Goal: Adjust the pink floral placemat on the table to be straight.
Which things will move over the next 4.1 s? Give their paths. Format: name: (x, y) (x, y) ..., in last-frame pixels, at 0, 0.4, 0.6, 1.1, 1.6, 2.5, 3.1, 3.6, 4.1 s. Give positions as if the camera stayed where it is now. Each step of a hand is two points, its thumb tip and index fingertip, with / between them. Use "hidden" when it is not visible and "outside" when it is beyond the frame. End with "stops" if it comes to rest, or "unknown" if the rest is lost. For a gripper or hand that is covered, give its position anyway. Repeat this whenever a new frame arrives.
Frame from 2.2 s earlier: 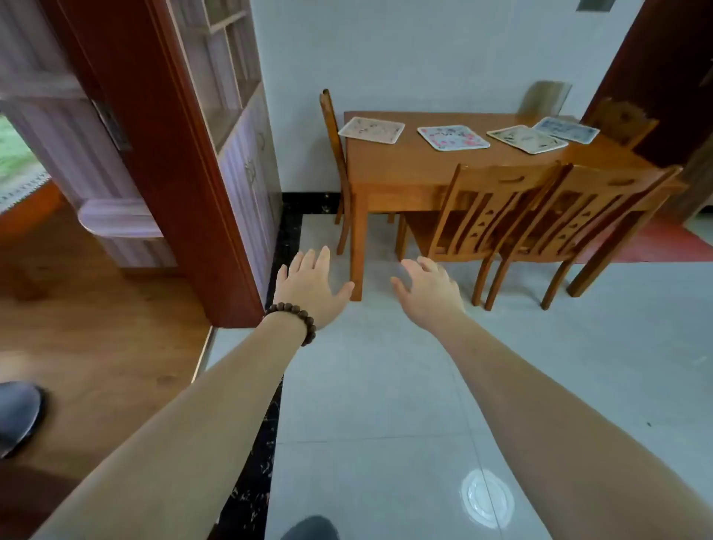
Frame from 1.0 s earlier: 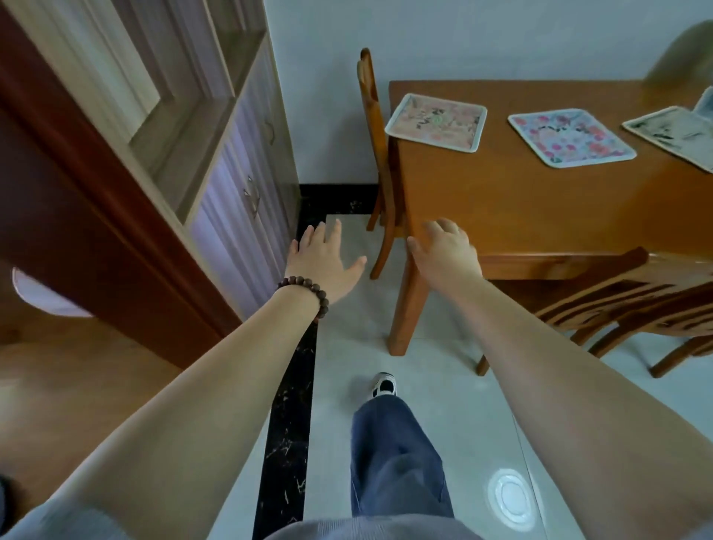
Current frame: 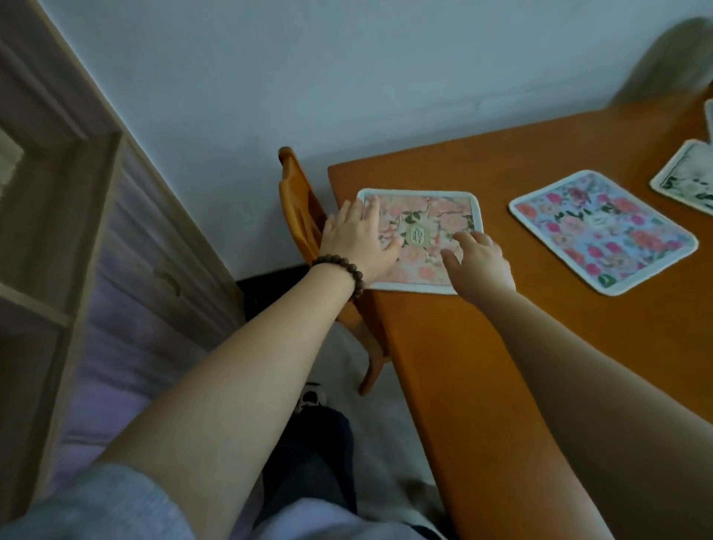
pink floral placemat: (418, 236) (418, 236) (418, 236) (418, 236) (417, 238) (431, 231) (434, 247) (426, 244) (428, 248)
left hand: (398, 233)/(372, 190) (395, 184)/(391, 152) (400, 181)/(401, 152) (399, 204)/(409, 178) (409, 220)/(420, 194) (410, 202)/(426, 177) (430, 213)/(454, 201) (373, 216)/(398, 201) (402, 215)/(420, 195)
right hand: (444, 245)/(456, 231) (444, 207)/(464, 205) (450, 205)/(474, 204) (437, 240)/(471, 236) (415, 246)/(459, 265) (441, 217)/(477, 222) (415, 247)/(443, 261) (439, 234)/(469, 235) (422, 249)/(456, 261)

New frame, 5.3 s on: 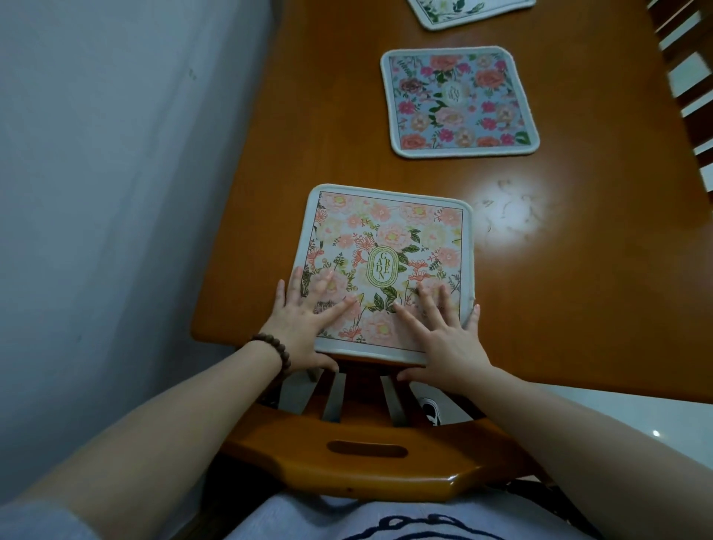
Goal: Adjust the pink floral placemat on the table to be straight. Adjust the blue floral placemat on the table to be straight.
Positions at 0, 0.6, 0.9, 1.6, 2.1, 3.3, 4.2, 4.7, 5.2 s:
pink floral placemat: (382, 265) (382, 266) (396, 260) stops
left hand: (343, 367)/(352, 293) (353, 362)/(353, 292) (396, 305)/(383, 260) (681, 296)/(668, 241) outside outside (658, 69)/(629, 80) (581, 83)/(560, 93) (517, 106)/(483, 127)
right hand: (394, 378)/(399, 299) (397, 370)/(398, 298) (438, 310)/(458, 268) outside outside outside (649, 4)/outside (565, 35)/(538, 24) (508, 78)/(474, 65)

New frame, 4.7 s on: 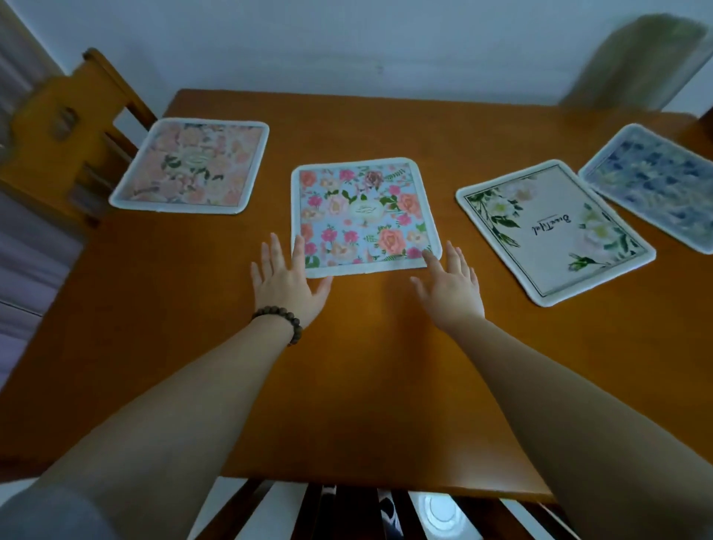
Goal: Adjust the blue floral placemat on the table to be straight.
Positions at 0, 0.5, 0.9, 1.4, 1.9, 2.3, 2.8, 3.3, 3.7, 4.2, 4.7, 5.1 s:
light blue placemat with pink roses: (364, 209) (366, 212) (373, 226) (377, 231) (368, 236) (337, 279) (338, 279) (343, 289) (349, 319) (347, 344) (358, 362) (357, 373)
left hand: (331, 273)/(298, 233) (345, 255)/(320, 226) (360, 298)/(332, 257) (347, 292)/(314, 253) (331, 271)/(301, 239) (290, 303)/(257, 270) (324, 336)/(273, 313) (317, 342)/(288, 310) (313, 344)/(293, 305) (295, 391)/(266, 332) (306, 483)/(294, 381) (307, 488)/(292, 392)
right hand: (414, 274)/(426, 247) (383, 250)/(405, 226) (379, 288)/(404, 255) (388, 293)/(412, 262) (378, 277)/(407, 254) (329, 350)/(361, 316) (371, 266)/(387, 231) (387, 297)/(408, 263) (384, 375)/(423, 344) (384, 401)/(423, 360) (374, 459)/(421, 382) (382, 490)/(412, 398)

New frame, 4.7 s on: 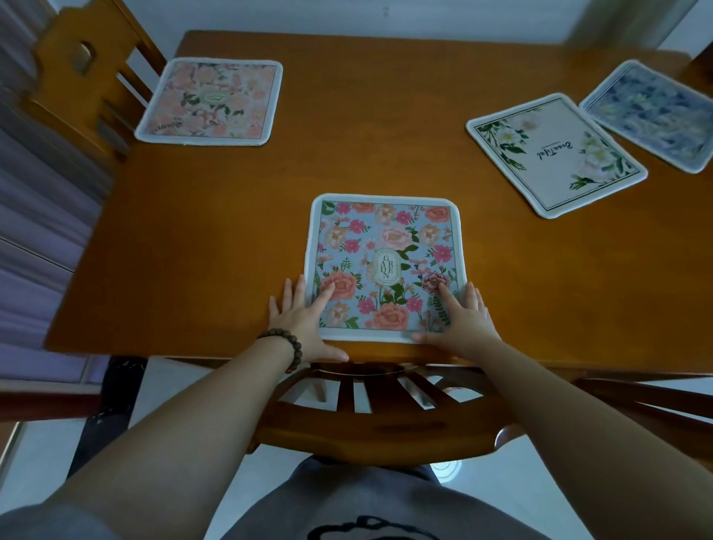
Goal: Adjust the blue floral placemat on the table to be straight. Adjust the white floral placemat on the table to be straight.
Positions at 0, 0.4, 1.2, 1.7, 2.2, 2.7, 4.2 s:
left hand: (349, 358)/(331, 282) (349, 366)/(330, 290) (346, 364)/(329, 291) (396, 318)/(374, 269) (528, 309)/(510, 258) (610, 288)/(573, 242) (541, 187)/(510, 161)
right hand: (408, 334)/(443, 279) (413, 364)/(436, 290) (411, 363)/(433, 291) (458, 315)/(490, 277) (641, 337)/(685, 311) outside (622, 173)/(635, 154)

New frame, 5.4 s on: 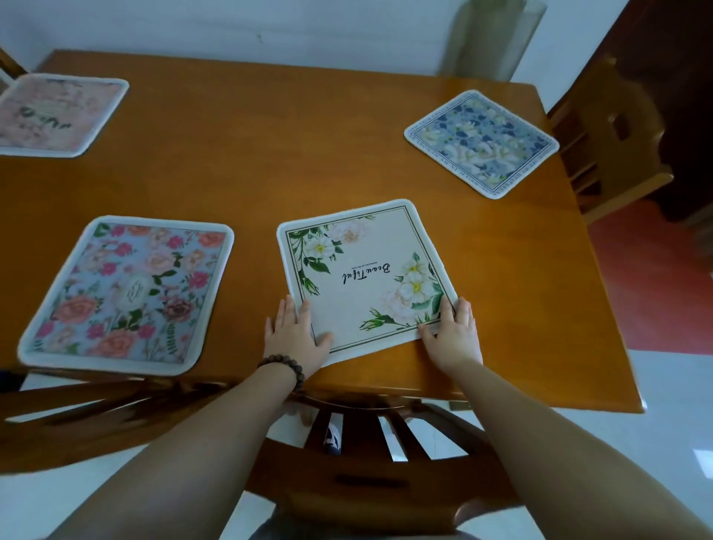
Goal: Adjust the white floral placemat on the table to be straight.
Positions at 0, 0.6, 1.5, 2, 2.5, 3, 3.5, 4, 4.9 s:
white floral placemat with 'Beautiful' text: (365, 274) (365, 279) (380, 275) (383, 286) (384, 287) (373, 292) (371, 294) (368, 292) (374, 302)
left hand: (328, 329)/(306, 297) (313, 267)/(293, 230) (321, 303)/(315, 275) (320, 299)/(314, 268) (360, 258)/(355, 221) (324, 288)/(313, 252) (316, 322)/(295, 283) (332, 353)/(304, 305) (331, 388)/(314, 322)
right hand: (422, 320)/(448, 294) (399, 323)/(438, 311) (412, 258)/(438, 240) (401, 261)/(431, 241) (408, 325)/(448, 314) (408, 301)/(437, 280) (412, 282)/(446, 261) (394, 314)/(421, 292) (403, 394)/(436, 330)

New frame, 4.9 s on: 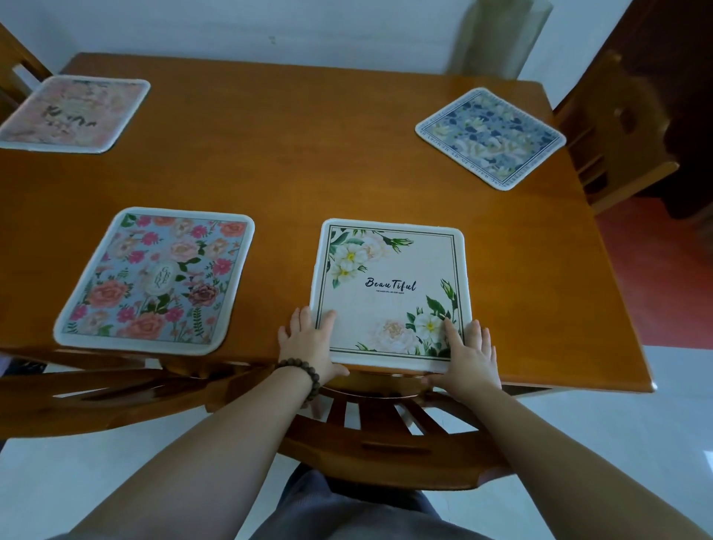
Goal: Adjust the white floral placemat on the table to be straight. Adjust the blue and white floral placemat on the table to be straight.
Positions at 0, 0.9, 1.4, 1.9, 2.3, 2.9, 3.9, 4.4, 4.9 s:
left hand: (351, 367)/(333, 305) (355, 367)/(331, 305) (446, 309)/(428, 265) (567, 308)/(548, 261) (655, 272)/(618, 235) (672, 220)/(628, 195) (539, 152)/(506, 154) (519, 153)/(498, 166) (549, 150)/(524, 166)
right hand: (420, 373)/(450, 313) (418, 370)/(452, 313) (529, 330)/(567, 303) (658, 351)/(694, 340) outside outside (566, 107)/(551, 93) (510, 115)/(488, 107) (475, 125)/(452, 120)

